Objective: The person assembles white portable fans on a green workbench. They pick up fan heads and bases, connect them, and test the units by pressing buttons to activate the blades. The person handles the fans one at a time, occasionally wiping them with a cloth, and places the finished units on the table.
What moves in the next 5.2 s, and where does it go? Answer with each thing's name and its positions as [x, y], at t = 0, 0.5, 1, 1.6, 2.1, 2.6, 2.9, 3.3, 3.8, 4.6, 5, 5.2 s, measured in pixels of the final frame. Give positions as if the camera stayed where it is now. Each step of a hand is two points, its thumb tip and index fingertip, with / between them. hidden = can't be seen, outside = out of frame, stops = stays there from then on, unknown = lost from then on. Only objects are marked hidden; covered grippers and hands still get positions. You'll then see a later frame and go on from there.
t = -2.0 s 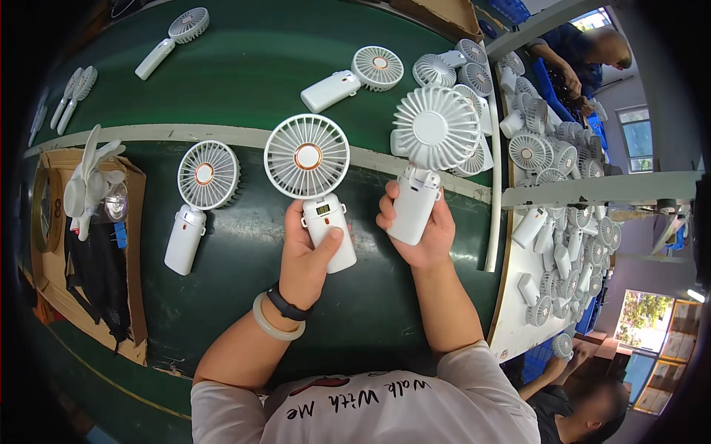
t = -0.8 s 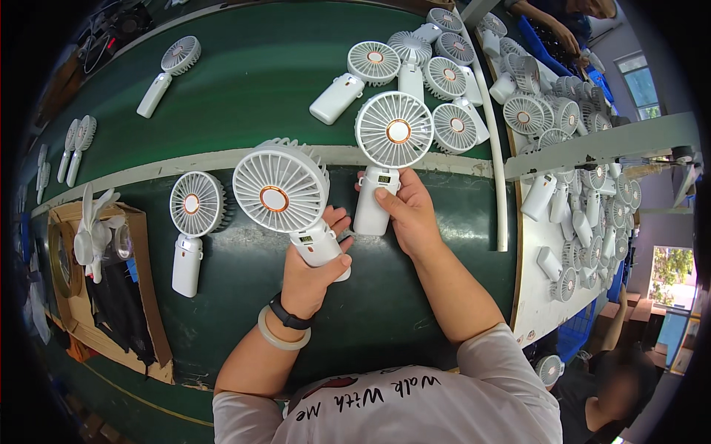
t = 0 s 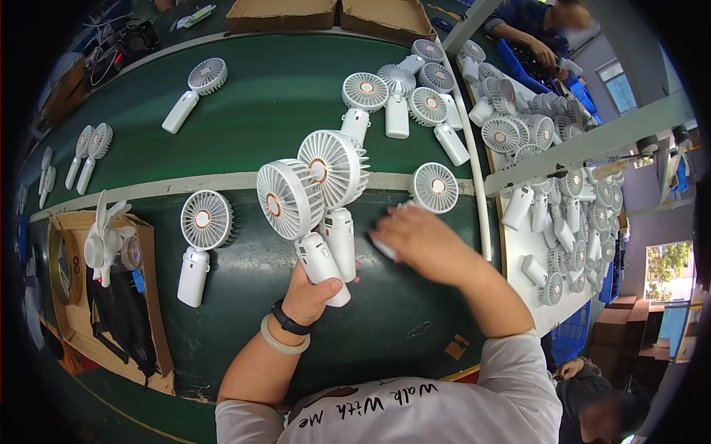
white portable fan: [303, 228] [306, 231] [293, 235] [296, 235] [305, 238] [299, 240] [296, 242] [291, 240] [278, 236] [284, 236] stops
white portable fan: [334, 194] [338, 205] [324, 205] [328, 203] [335, 199] [328, 201] [324, 200] [317, 201] [303, 204] [311, 204] stops
white portable fan: [420, 206] [418, 205] [403, 191] [383, 189] [372, 72] [362, 2] stops
white portable fan: [360, 108] [360, 108] [360, 108] [360, 108] [360, 108] [369, 122] [381, 168] [386, 168] [399, 169] [377, 182] stops
left hand: [341, 282]/[337, 233] [348, 290]/[339, 241] [344, 282]/[328, 231] [348, 281]/[332, 238] [354, 277]/[339, 238] [351, 278]/[335, 239] [348, 279]/[331, 240] [345, 277]/[327, 240] [330, 274]/[319, 233] [337, 275]/[319, 231] stops
right hand: [397, 253]/[381, 233] [426, 244]/[442, 215] [423, 245]/[379, 191] [396, 229]/[371, 192] [379, 47]/[392, 28] [381, 146]/[370, 142] [385, 220]/[371, 186] [387, 215]/[377, 187] [426, 187]/[384, 177] [376, 206]/[367, 187] [375, 211]/[371, 188] [374, 214]/[370, 190]

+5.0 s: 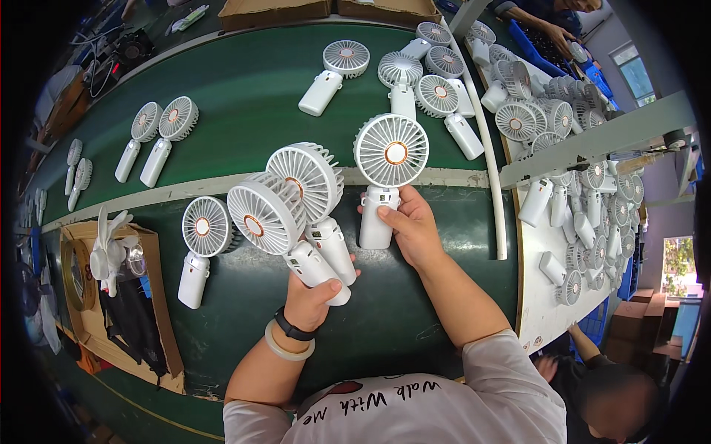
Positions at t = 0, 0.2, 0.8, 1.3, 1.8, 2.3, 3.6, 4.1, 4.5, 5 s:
white portable fan: [287, 239] [288, 241] [366, 239] [492, 211] [537, 296] [550, 280] [550, 280] [550, 280] hidden hidden
white portable fan: [314, 204] [317, 206] [326, 186] [453, 193] [538, 268] [557, 257] stops
white portable fan: [387, 181] [382, 183] [315, 152] [419, 178] [546, 245] [562, 234] stops
white portable fan: [336, 74] [336, 74] [336, 74] [370, 73] [376, 168] [337, 226] [311, 212] [308, 207] [311, 201] [315, 200]
white portable fan: [401, 84] [401, 84] [401, 84] [401, 84] [401, 84] [401, 84] [388, 194] [396, 193] [411, 197] [399, 181]
left hand: [340, 282]/[323, 232] [343, 284]/[326, 233] [391, 315]/[358, 244] [368, 114]/[349, 85] [315, 227]/[356, 198] [362, 257]/[346, 216] [333, 237]/[327, 210] [341, 242]/[314, 209] [350, 249]/[313, 212] [353, 251]/[317, 214]
right hand: [380, 210]/[377, 184] [379, 212]/[375, 186] [369, 291]/[346, 228] [522, 243]/[452, 197] [533, 325]/[551, 281] [562, 295]/[572, 286] [430, 236]/[385, 204] [411, 217]/[393, 204] [419, 235]/[427, 192] [391, 208]/[384, 187]

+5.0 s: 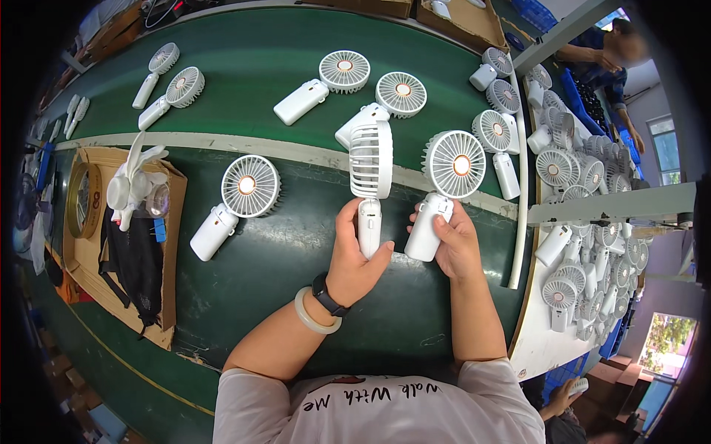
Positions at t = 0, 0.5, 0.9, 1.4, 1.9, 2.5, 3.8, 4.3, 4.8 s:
white portable fan: [370, 189] [401, 161] [383, 68] outside stops
white portable fan: [446, 192] [445, 183] [439, 186] [439, 191] [435, 192] [441, 195] [363, 197] [351, 211] [352, 219]
white portable fan: [386, 107] [386, 107] [386, 107] [386, 107] [386, 107] [386, 107] [453, 186] [435, 201] [438, 202]
left hand: [388, 247]/[364, 202] [414, 205]/[399, 170] [457, 40]/[409, 11] [391, 275]/[377, 234] [386, 270]/[376, 228] [394, 268]/[387, 233] [356, 235]/[371, 211] [381, 258]/[375, 223] [391, 269]/[378, 245]
right hand: [435, 215]/[431, 194] [436, 201]/[430, 188] [427, 209]/[422, 192] [425, 214]/[422, 193] [422, 217]/[420, 196] [427, 219]/[424, 195] [478, 230]/[444, 208] [437, 229]/[424, 206] [424, 226]/[433, 206]

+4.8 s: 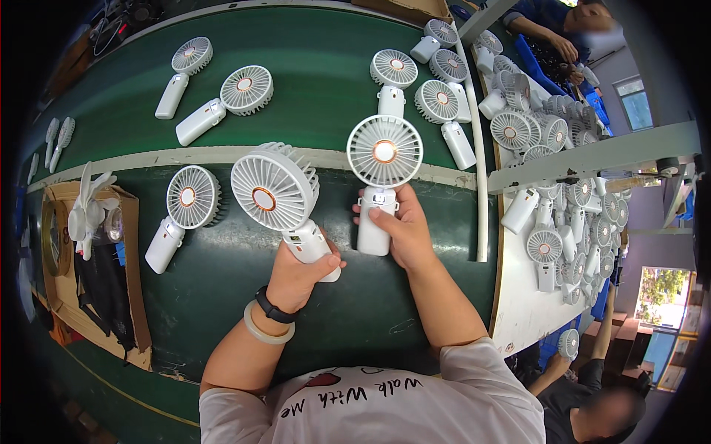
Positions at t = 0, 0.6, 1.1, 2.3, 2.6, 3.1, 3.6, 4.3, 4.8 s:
white portable fan: [289, 213] [291, 213] [351, 235] [323, 222] [289, 201] [277, 204] [275, 216] [282, 222] [270, 220]
white portable fan: [381, 182] [373, 231] [416, 258] [403, 300] [425, 245] [382, 163] [380, 167] [376, 172] [327, 182]
left hand: [339, 259]/[323, 236] [336, 269]/[323, 228] [352, 286]/[344, 240] [340, 278]/[329, 233] [325, 244]/[308, 218] [323, 247]/[308, 224] [330, 262]/[316, 238] [332, 272]/[322, 227] [313, 274]/[308, 202]
right hand: [369, 209]/[378, 187] [355, 258]/[355, 215] [335, 252]/[328, 218] [399, 320]/[411, 282] [428, 265]/[422, 251] [369, 190]/[367, 166] [368, 197]/[366, 168] [363, 204]/[362, 174] [335, 249]/[331, 192]

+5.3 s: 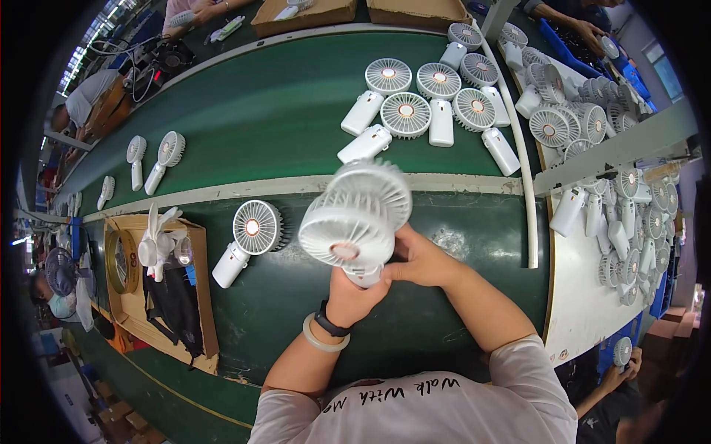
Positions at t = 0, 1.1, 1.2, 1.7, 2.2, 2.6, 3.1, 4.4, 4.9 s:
white portable fan: [349, 239] [553, 286] [566, 298] [590, 275] stops
white portable fan: [374, 191] [547, 246] [566, 261] [595, 244] stops
white portable fan: [389, 129] [386, 129] [385, 128] [391, 214] [372, 213] [362, 227] [354, 221] [362, 221] [353, 222]
white portable fan: [377, 92] [377, 92] [377, 92] [377, 92] [377, 92] [377, 92] [374, 100] [415, 180] [435, 179]
left hand: [389, 277]/[370, 233] [377, 169]/[358, 135] [367, 157]/[355, 129] [371, 251]/[397, 233] [369, 248]/[395, 230] [404, 265]/[389, 234] [386, 257]/[382, 228] [387, 261]/[373, 228] [395, 274]/[380, 243]
right hand: [379, 274]/[370, 220] [530, 309]/[545, 269] [550, 314]/[567, 281] [604, 292]/[613, 262] [460, 265]/[456, 246] [420, 161]/[418, 153] [390, 129]/[388, 113] [463, 205]/[423, 188] [453, 205]/[421, 195]

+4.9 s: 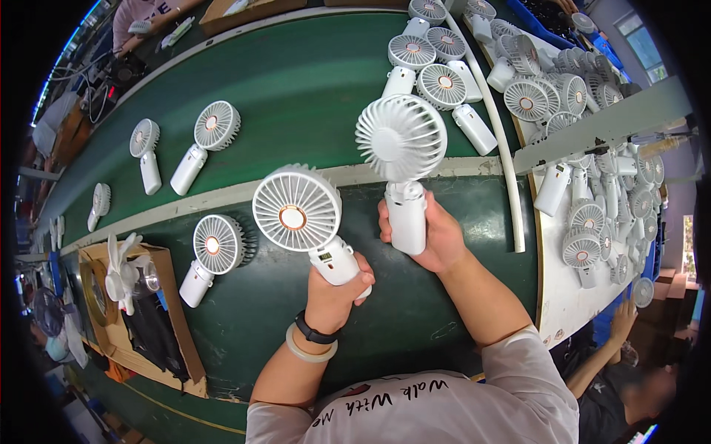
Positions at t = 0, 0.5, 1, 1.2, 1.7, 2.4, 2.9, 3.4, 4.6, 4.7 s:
white portable fan: [313, 231] [311, 242] [310, 242] [310, 242] [312, 240] [294, 239] [390, 221] [386, 191] [288, 237] [284, 238]
white portable fan: [403, 172] [401, 186] [398, 188] [403, 188] [386, 195] [341, 227] hidden hidden [304, 225] [307, 223]
white portable fan: [211, 260] [211, 260] [211, 260] [211, 260] [211, 260] [211, 260] [211, 260] [212, 259] [389, 164] [391, 165]
left hand: [370, 277]/[350, 244] [370, 282]/[349, 236] [369, 285]/[346, 230] [369, 285]/[345, 228] [369, 289]/[344, 223] [329, 289]/[336, 227] [410, 284]/[393, 228] [416, 285]/[414, 251] [338, 284]/[330, 224] [334, 287]/[330, 224]
right hand: [427, 195]/[390, 186] [384, 219]/[381, 191] [382, 221]/[378, 192] [383, 221]/[379, 190] [371, 243]/[368, 202] [370, 298]/[382, 277] [352, 285]/[348, 255] [202, 288]/[200, 260] [437, 178]/[379, 185] [429, 177]/[378, 187]

